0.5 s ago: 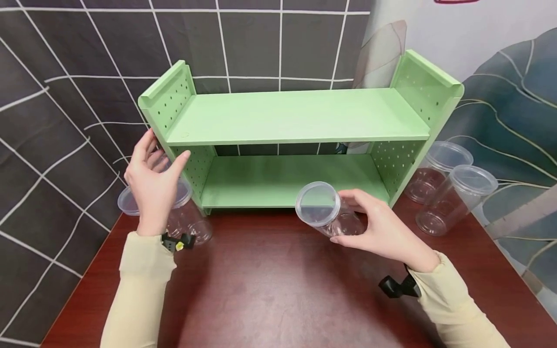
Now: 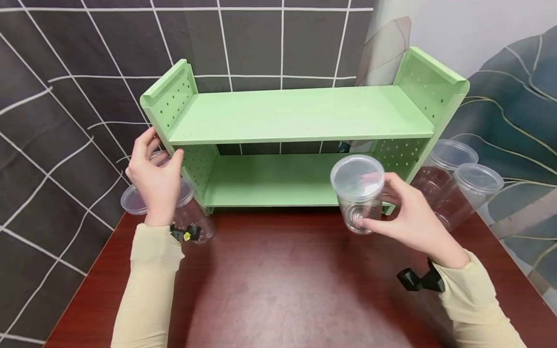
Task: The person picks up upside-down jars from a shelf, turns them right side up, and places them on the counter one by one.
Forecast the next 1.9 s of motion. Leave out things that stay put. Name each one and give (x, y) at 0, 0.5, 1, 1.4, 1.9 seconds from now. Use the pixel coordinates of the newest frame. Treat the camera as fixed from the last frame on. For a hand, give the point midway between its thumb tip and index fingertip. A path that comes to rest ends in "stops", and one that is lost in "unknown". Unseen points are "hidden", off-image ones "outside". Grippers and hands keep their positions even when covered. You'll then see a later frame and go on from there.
clear plastic jar with lid: (359, 194) (421, 178) (428, 202) (423, 213) (422, 212)
right hand: (366, 204) (422, 184) (432, 205) (427, 215) (441, 210)

